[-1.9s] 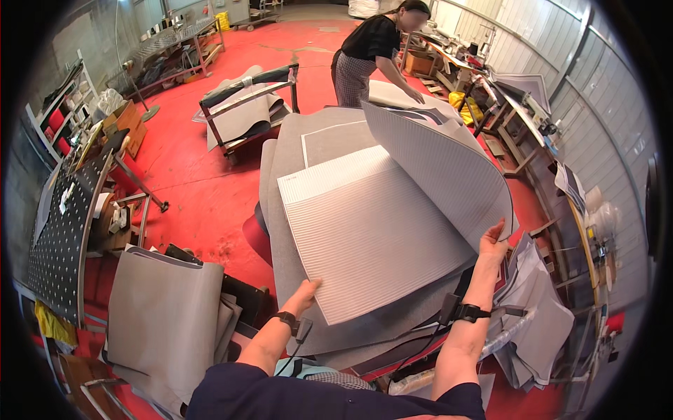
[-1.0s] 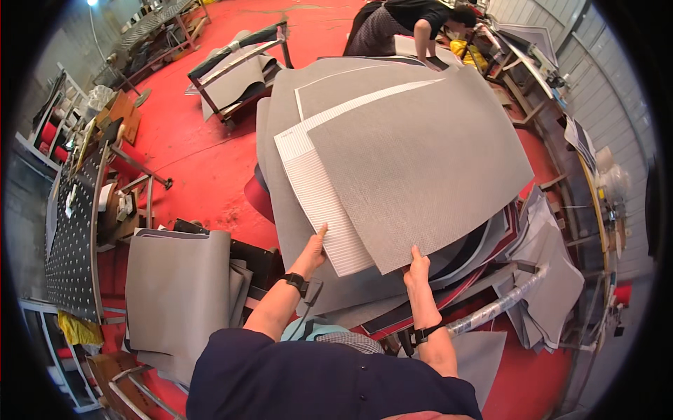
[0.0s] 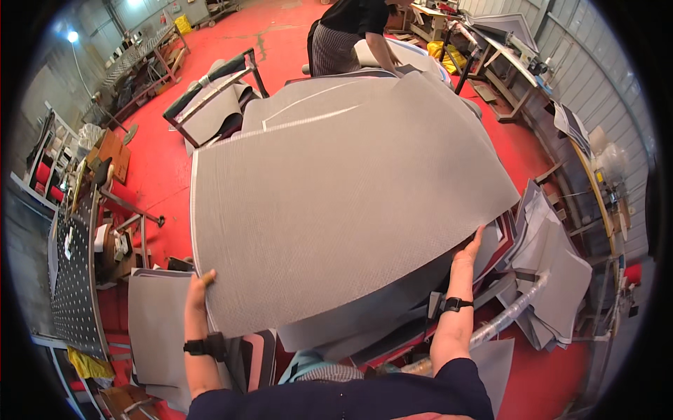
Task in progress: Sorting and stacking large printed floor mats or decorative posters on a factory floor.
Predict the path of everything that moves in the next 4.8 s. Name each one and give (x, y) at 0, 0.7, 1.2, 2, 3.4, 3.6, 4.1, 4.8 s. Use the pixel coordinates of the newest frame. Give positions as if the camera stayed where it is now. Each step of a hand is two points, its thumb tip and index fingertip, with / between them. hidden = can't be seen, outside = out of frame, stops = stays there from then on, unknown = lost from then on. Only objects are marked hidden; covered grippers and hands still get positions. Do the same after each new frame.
striped mat with grey backing: (347, 205) (176, 116) (318, 123) (311, 169) (374, 263) (491, 330) (596, 266) (507, 351)
white striped mat: (196, 210) (152, 135) (267, 161) hidden hidden hidden hidden hidden
bunch of grey-backed pink and navy mats: (357, 320) (357, 320) (357, 320) (357, 320) (357, 320) (357, 320) (357, 320) (354, 215)
left hand: (215, 272)/(217, 262) (182, 170)/(181, 161) (292, 188)/(286, 191) (308, 220)/(318, 220) (212, 309)/(213, 303) (250, 306)/(250, 291) (586, 275)/(582, 241) (263, 281)/(259, 291)
right hand: (486, 224)/(471, 216) (482, 76)/(483, 71) (400, 218)/(417, 205) (332, 227)/(341, 220) (458, 266)/(456, 263) (511, 238)/(517, 232) unknown

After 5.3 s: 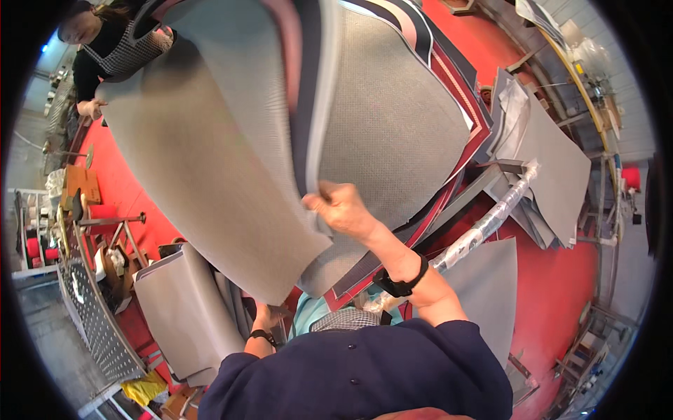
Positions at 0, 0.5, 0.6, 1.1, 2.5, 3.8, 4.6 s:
bunch of grey-backed pink and navy mats: (231, 147) (209, 356) stops
large grey-backed mat: (389, 126) (315, 144) (308, 143) (273, 147) (166, 358) (147, 380) (147, 380)
bunch of navy mats with blue and pink arches: hidden hidden hidden (383, 14) (383, 14) (229, 175) (196, 357)
left hand: (273, 302)/(278, 300) (282, 264)/(276, 261) (274, 231)/(263, 232) (259, 243)/(263, 242) (177, 414)/(168, 413) (236, 268)/(240, 252) (266, 349)/(266, 344)
right hand: (314, 194)/(315, 197) (425, 180)/(437, 174) (422, 185)/(436, 178) (424, 196)/(425, 200) outside (314, 210)/(311, 197) (280, 235)/(285, 235)

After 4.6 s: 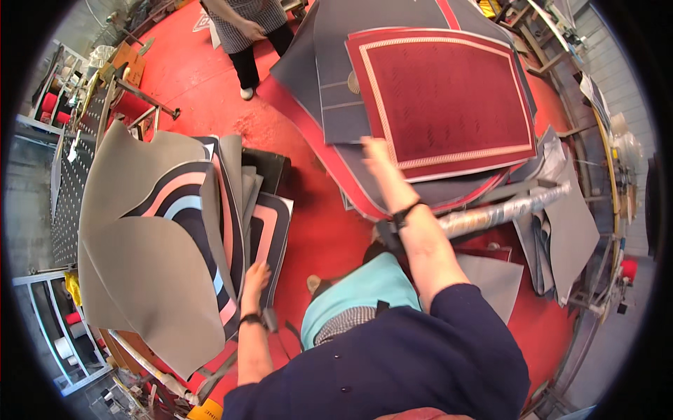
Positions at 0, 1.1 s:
maroon mat with cream border: (444, 100) (444, 77)
left hand: (262, 273)/(261, 270) (407, 118)/(400, 100)
right hand: (351, 143)/(354, 147) (455, 175)/(463, 175)

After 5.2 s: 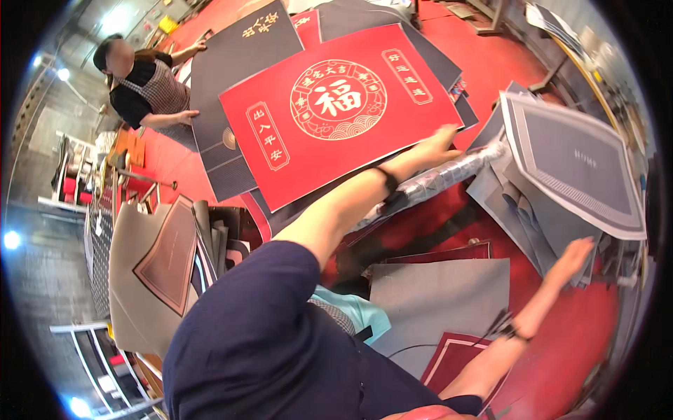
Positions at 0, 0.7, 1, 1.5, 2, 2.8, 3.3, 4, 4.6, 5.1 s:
red mats with round Fu emblem: (339, 110) (320, 112) (282, 115) (209, 100) (269, 99) (265, 94) (259, 131) (259, 145) (529, 313) (457, 351)
left hand: (466, 157)/(458, 129) (281, 181)/(283, 185) (232, 164)/(235, 160) (214, 190)/(215, 186) (302, 164)/(305, 164) (286, 128)/(282, 123) (227, 211)/(232, 199) (217, 247)/(222, 234) (380, 383)/(394, 385) (301, 218)/(297, 198)
right hand: (582, 261)/(590, 258) (352, 196)/(363, 186) (358, 156)/(354, 165) (256, 59)/(260, 54) (335, 121)/(341, 110) (256, 168)/(259, 171) (291, 137)/(298, 143) (246, 151)/(245, 142) outside (425, 406)/(425, 400)

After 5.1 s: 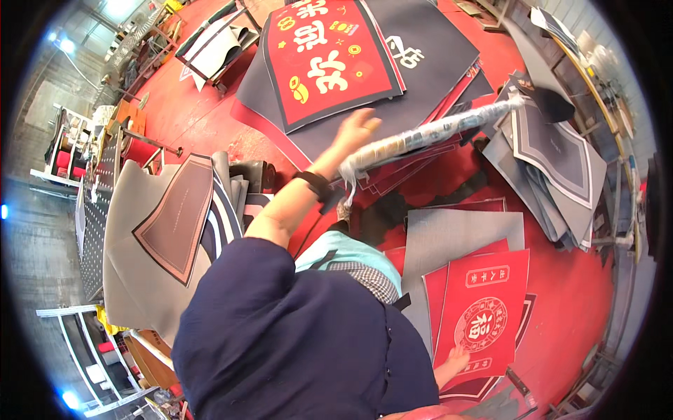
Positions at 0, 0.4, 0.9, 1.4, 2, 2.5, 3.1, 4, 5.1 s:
red greeting mat with black border: (326, 58) (325, 57) (320, 34) outside (293, 15) (258, 18) (175, 191) stops
red WELCOME mat with gold lettering: hidden hidden (364, 114) (333, 64) (347, 78) (349, 54) (362, 50) (505, 356) (481, 261)
large dark mat with yellow lettering: (415, 63) (415, 63) (415, 63) (415, 63) (415, 63) (415, 63) (415, 63) (415, 63) (360, 109)
left hand: (383, 130)/(374, 117) (332, 121)/(334, 136) (297, 86)/(303, 85) (234, 41)/(238, 39) (279, 48)/(287, 44) (276, 49)/(277, 48) (293, 86)/(316, 90) (469, 334)/(466, 333) (321, 164)/(318, 176)
right hand: (471, 351)/(467, 349) (487, 147)/(489, 144) (389, 120)/(392, 125) (356, 97)/(355, 103) (354, 72)/(360, 70) (360, 75)/(362, 74) (455, 50)/(461, 48) (539, 414)/(544, 415) (335, 33)/(247, 80)

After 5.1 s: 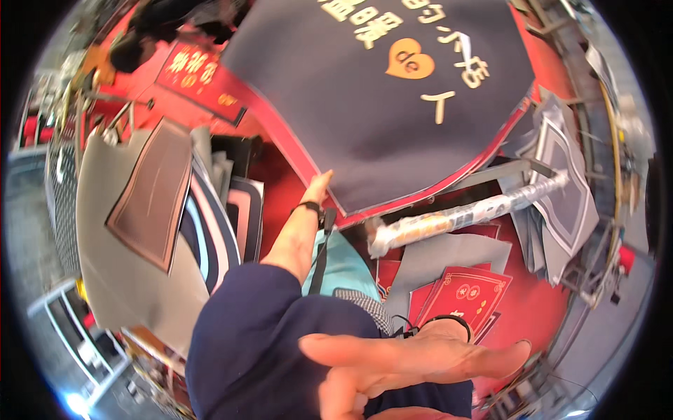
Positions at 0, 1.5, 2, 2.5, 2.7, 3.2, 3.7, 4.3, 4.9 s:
large dark mat with yellow lettering: (384, 89) (400, 55) (436, 102) (331, 21) (304, 13) stops
large red mat with double-happiness emblem: (284, 142) (284, 142) (284, 142) (284, 142) (284, 142) (415, 114) (397, 87) (388, 88) (392, 92)
left hand: (332, 170)/(324, 176) (367, 168)/(382, 149) (429, 289)/(441, 266) (186, 67)/(215, 42) (163, 57)/(179, 36) (290, 81)/(307, 85) (407, 192)/(402, 179) (325, 175)/(326, 186) (264, 147)/(273, 141)
right hand: (540, 339)/(321, 333) (533, 117)/(532, 115) (594, 257)/(589, 242) unknown

